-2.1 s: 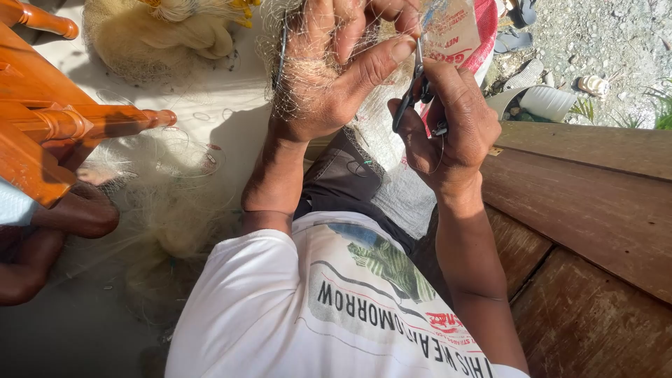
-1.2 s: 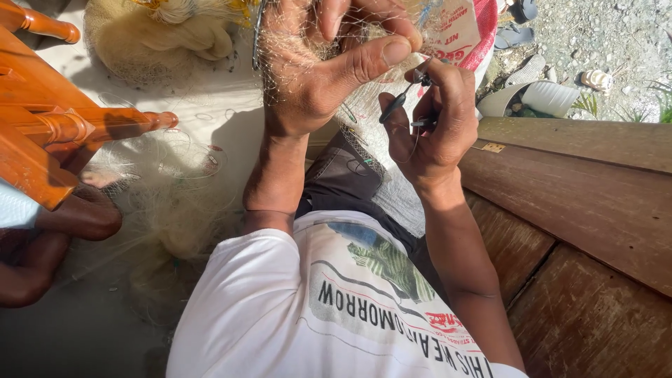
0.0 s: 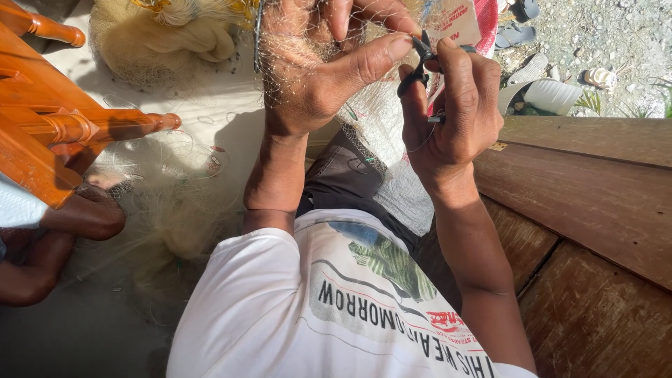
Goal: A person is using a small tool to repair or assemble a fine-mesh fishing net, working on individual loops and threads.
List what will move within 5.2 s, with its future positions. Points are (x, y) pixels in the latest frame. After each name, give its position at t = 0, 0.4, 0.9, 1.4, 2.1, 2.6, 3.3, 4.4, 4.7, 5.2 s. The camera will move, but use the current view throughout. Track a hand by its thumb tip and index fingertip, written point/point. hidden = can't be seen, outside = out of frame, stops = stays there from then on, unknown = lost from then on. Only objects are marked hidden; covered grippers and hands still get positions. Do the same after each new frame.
fine-mesh fishing net: (296, 58) (295, 59) (342, 59) (371, 18) (396, 23) (400, 19) outside outside outside outside
black-handled scissors: (422, 69) (421, 69) (430, 156) (396, 214) (405, 205) stops
dark netting needle: (436, 120) (435, 120) hidden hidden hidden outside outside (553, 6) (585, 0) (570, 8)
left hand: (403, 40)/(339, 35) (399, 39)/(337, 34) outside/(315, 13) outside (382, 8)/(328, 2) outside/(320, 9) outside outside outside outside
right hand: (416, 79)/(448, 48) (417, 80)/(441, 48) (431, 174)/(438, 137) (392, 218)/(395, 210) (501, 132)/(511, 94) outside outside (481, 5)/outside (521, 2)/outside outside

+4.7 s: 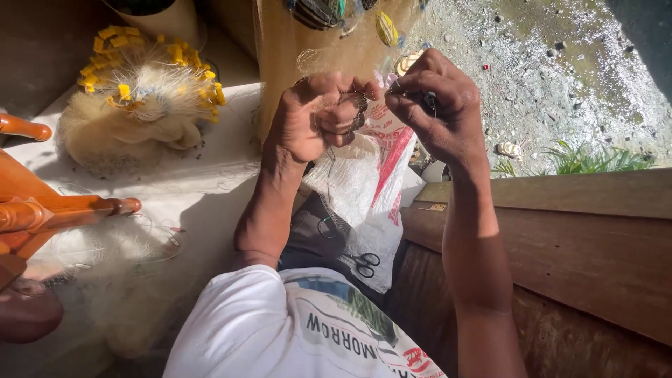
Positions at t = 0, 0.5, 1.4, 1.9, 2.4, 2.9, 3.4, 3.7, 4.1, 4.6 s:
fine-mesh fishing net: (341, 68) (338, 66) (316, 68) (309, 70) (311, 73) (309, 76) (302, 75) (302, 73) (300, 67) (295, 69)
dark netting needle: (428, 101) (422, 105) (403, 99) (395, 101) (388, 106) (392, 111) (361, 100) (347, 92) (348, 83) (341, 89)
left hand: (335, 83)/(377, 97) (363, 95)/(364, 93) (341, 92)/(350, 101) (334, 94)/(341, 104) (347, 114)/(345, 108) (343, 114)/(342, 109) (330, 109)/(333, 105) (331, 109)/(332, 104) (327, 100)/(326, 98) (323, 105)/(325, 106)
right hand: (391, 102)/(391, 99) (385, 97)/(382, 97) (360, 97)/(360, 87) (361, 101)/(365, 108) (351, 105)/(360, 110) (402, 143)/(390, 68) (364, 111)/(369, 80) (365, 96)/(362, 66) (376, 90)/(366, 53) (352, 92)/(351, 59)

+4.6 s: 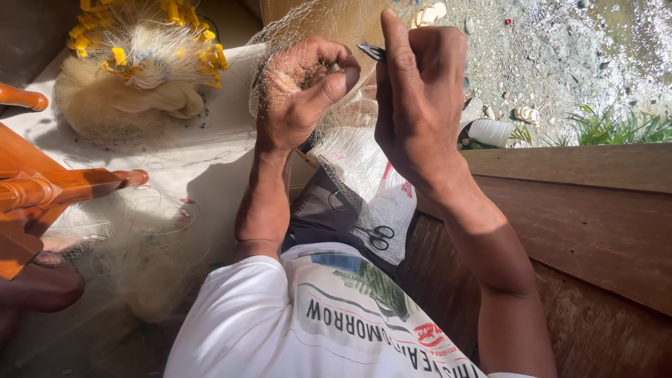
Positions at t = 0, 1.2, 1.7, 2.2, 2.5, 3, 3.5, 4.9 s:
fine-mesh fishing net: (320, 29) (342, 86) (344, 87) (345, 87) (343, 99) (340, 111) (339, 116) (344, 119)
dark netting needle: (376, 54) (572, 50) (581, 71) (509, 86) (462, 96) (372, 88) (375, 86) (376, 91)
left hand: (352, 74)/(354, 74) (332, 76)/(336, 72) (331, 76)/(336, 72) (333, 76)/(336, 72) (338, 79)/(341, 74) (344, 82)/(347, 80) (352, 84)/(350, 82) (361, 80)/(357, 86)
right hand: (387, 57)/(391, 16) (627, 67)/(602, 33) (542, 210)/(621, 114) unknown

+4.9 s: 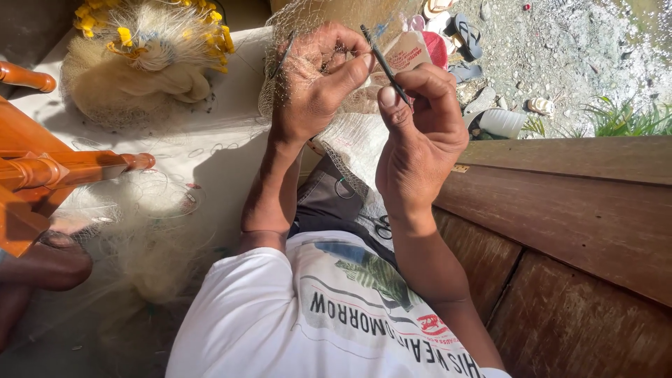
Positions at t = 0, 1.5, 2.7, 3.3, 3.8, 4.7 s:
fine-mesh fishing net: (352, 100) (333, 106) (338, 104) stops
dark netting needle: (386, 68) (352, 73) (364, 78) (374, 107) (394, 127) (434, 164)
left hand: (371, 57)/(366, 64) (350, 48)/(356, 58) (345, 70)/(345, 70) (344, 66)/(342, 66) (347, 78)/(344, 80) (342, 77)/(339, 77)
right hand: (386, 91)/(400, 82) (345, 93)/(341, 55) (368, 87)/(390, 43) (374, 112)/(373, 99) (384, 165)/(373, 143) (409, 148)/(410, 125)

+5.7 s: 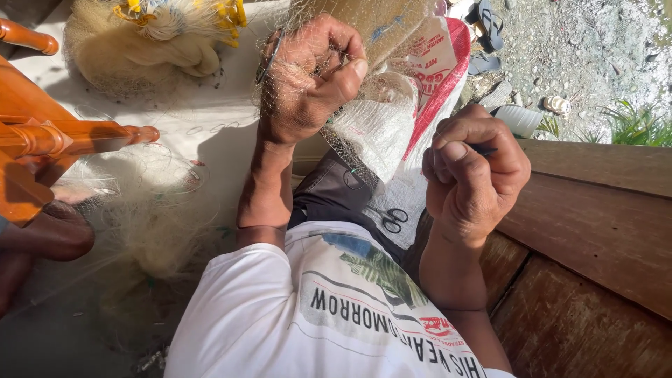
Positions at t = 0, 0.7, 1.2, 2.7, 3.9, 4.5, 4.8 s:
fine-mesh fishing net: (368, 84) (350, 75) (364, 58) (393, 17) (394, 25) (377, 19) (364, 9)
dark netting needle: (478, 150) (463, 122) hidden (424, 70) hidden (406, 64) (433, 54)
left hand: (361, 64)/(359, 62) (337, 57)/(350, 51) (328, 67)/(346, 63) (372, 83)/(376, 67) (390, 69)/(385, 65) (371, 66)/(366, 57) (363, 59)/(359, 53)
right hand: (454, 141)/(442, 142) (463, 83)/(460, 91) (453, 109)/(447, 112) (431, 75)/(424, 40) (334, 300)/(330, 297) (408, 75)/(408, 50) (382, 40)/outside

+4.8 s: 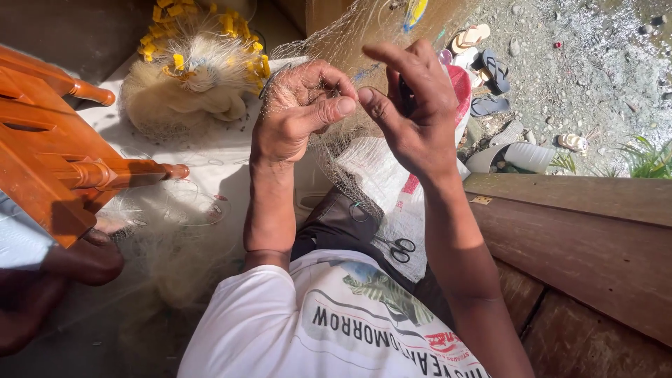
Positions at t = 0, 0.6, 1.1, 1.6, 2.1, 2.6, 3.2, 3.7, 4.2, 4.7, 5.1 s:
fine-mesh fishing net: (352, 65) (371, 67) (367, 69) (346, 110) (333, 112) (335, 116) (346, 104) (345, 111) (348, 110) stops
dark netting needle: (406, 97) (483, 61) (408, 108) (399, 70) (392, 78) (373, 93) (376, 115) (362, 78) (366, 79) (373, 81) (366, 84)
left hand: (352, 102)/(350, 97) (361, 85)/(358, 83) (362, 85)/(359, 81) (363, 82)/(357, 78) (346, 80)/(345, 81) (345, 84)/(348, 81) (345, 68)/(345, 68) (348, 76)/(348, 79) (352, 77)/(349, 80) (355, 80)/(352, 81) (357, 83)/(350, 85)
right hand: (364, 88)/(378, 49) (432, 45)/(443, 6) (391, 106)/(389, 77) (370, 69)/(368, 75) (368, 78)/(361, 72) (371, 104)/(367, 76) (379, 102)/(370, 84) (367, 85)/(362, 70) (368, 82)/(363, 74) (370, 76)/(367, 74) (376, 79)/(367, 80)

